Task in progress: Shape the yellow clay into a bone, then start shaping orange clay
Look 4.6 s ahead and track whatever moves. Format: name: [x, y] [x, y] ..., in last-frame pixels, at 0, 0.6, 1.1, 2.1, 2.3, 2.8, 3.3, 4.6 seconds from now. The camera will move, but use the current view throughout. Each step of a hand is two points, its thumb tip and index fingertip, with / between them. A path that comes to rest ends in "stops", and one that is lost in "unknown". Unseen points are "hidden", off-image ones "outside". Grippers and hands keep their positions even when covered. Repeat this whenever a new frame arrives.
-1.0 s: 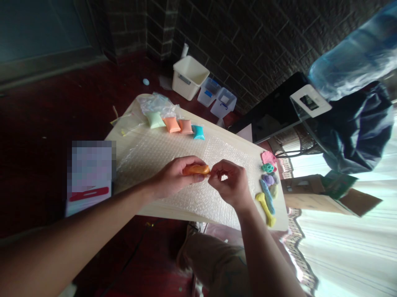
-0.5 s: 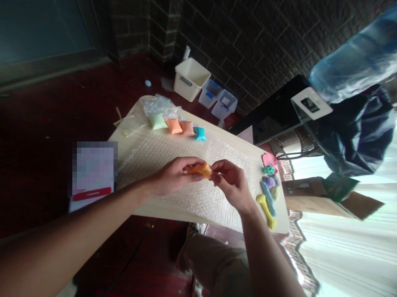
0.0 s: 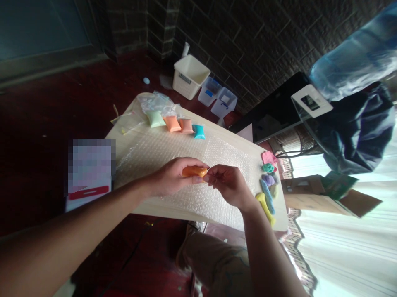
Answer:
left hand: [207, 179]/[209, 171] [206, 175]/[202, 173] [204, 171]/[201, 168] [195, 168]/[198, 173] [196, 164]/[196, 170] [198, 172]/[200, 165] [206, 178]/[199, 176] [206, 168]/[204, 162]
right hand: [201, 180]/[204, 181] [202, 174]/[206, 181] [202, 169]/[205, 170] [199, 178]/[201, 179] [202, 176]/[202, 177] [206, 170]/[204, 174] [208, 171]/[210, 174] [208, 162]/[209, 171]

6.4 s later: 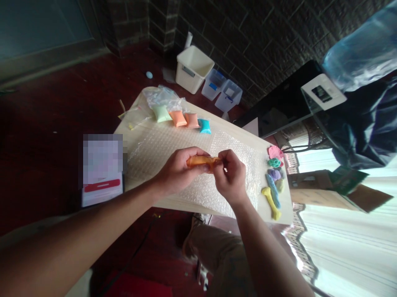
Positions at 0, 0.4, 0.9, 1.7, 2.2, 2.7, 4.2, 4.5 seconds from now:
orange clay packet in clear wrapper: [201, 162] [201, 161] [202, 162] [202, 166] [199, 163] [200, 158] [217, 154] [215, 156]
left hand: [215, 167]/[212, 161] [213, 165]/[211, 159] [212, 167]/[212, 160] [213, 170]/[212, 165] [214, 168]/[213, 164] [209, 159]/[206, 150] [207, 158]/[207, 149] [206, 160]/[207, 153]
right hand: [214, 162]/[217, 164] [226, 159]/[225, 161] [221, 159]/[221, 161] [217, 161]/[220, 165] [215, 162]/[219, 165] [215, 157]/[215, 163] [227, 152]/[229, 162] [225, 151]/[224, 160]

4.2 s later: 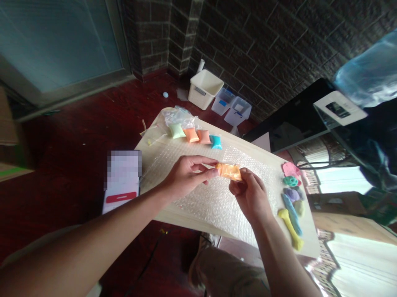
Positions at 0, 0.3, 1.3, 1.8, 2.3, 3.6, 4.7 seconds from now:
orange clay packet in clear wrapper: [230, 172] [228, 173] [212, 170] hidden hidden [229, 179] [224, 205]
left hand: [220, 176]/[220, 166] [219, 178]/[219, 170] [213, 164]/[208, 158] unknown
right hand: [240, 169]/[242, 179] [238, 169]/[237, 177] [228, 178]/[227, 195] [144, 177]/[133, 165] [220, 182]/[216, 170] [238, 186]/[240, 188] [230, 194]/[228, 197]

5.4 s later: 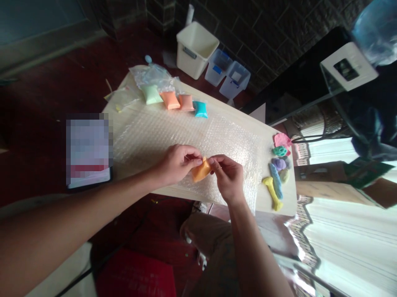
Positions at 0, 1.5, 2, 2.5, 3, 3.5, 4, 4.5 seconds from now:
orange clay packet in clear wrapper: [201, 170] [198, 176] [197, 171] [200, 173] [196, 172] [207, 163] [217, 159] [214, 153]
left hand: [202, 161]/[202, 165] [198, 162]/[199, 171] [198, 161]/[199, 169] [201, 162]/[203, 168] [196, 162]/[198, 169] [204, 151]/[200, 157] [205, 158]/[205, 154] [204, 151]/[197, 150]
right hand: [208, 159]/[207, 163] [203, 167]/[202, 171] [203, 165]/[201, 169] [209, 162]/[208, 167] [202, 165]/[199, 169] [222, 153]/[219, 159] [230, 149]/[228, 156] [227, 149]/[223, 156]

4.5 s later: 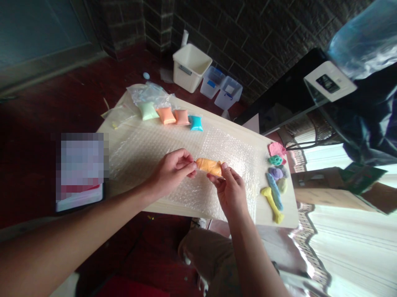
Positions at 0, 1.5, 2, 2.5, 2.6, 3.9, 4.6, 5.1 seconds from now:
orange clay packet in clear wrapper: [210, 167] [207, 162] [207, 165] [206, 164] [206, 163] [202, 168] [202, 161] [201, 160]
left hand: [200, 165]/[193, 165] [201, 165]/[196, 168] [199, 166]/[192, 168] [193, 159]/[189, 164] [188, 152]/[186, 156] [196, 179]/[192, 186] [200, 165]/[199, 166] [201, 166]/[199, 165]
right hand: [223, 162]/[219, 169] [220, 166]/[222, 174] [220, 165]/[220, 175] [219, 165]/[215, 177] [220, 164]/[217, 178] [211, 164]/[205, 169] [209, 165]/[207, 161] [206, 165]/[201, 163]

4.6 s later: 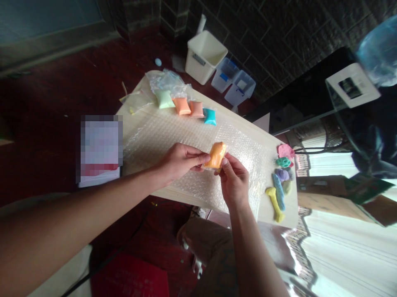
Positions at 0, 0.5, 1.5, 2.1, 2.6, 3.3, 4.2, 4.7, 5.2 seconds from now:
orange clay packet in clear wrapper: [216, 155] [215, 153] [222, 165] [220, 165] [213, 151] [206, 149] [199, 147] [201, 143] [201, 138]
left hand: [216, 158]/[213, 159] [216, 159]/[213, 158] [214, 174]/[213, 173] [198, 156]/[202, 156] [198, 152]/[199, 155] [209, 157]/[200, 156] [201, 142]/[195, 146] [204, 144]/[202, 145] [204, 150]/[205, 148]
right hand: [222, 160]/[220, 155] [220, 158]/[214, 157] [205, 163]/[211, 158] [215, 150]/[218, 154] [197, 145]/[204, 153] [200, 154]/[202, 145] [191, 156]/[201, 136] [194, 152]/[195, 144] [201, 149]/[199, 148]

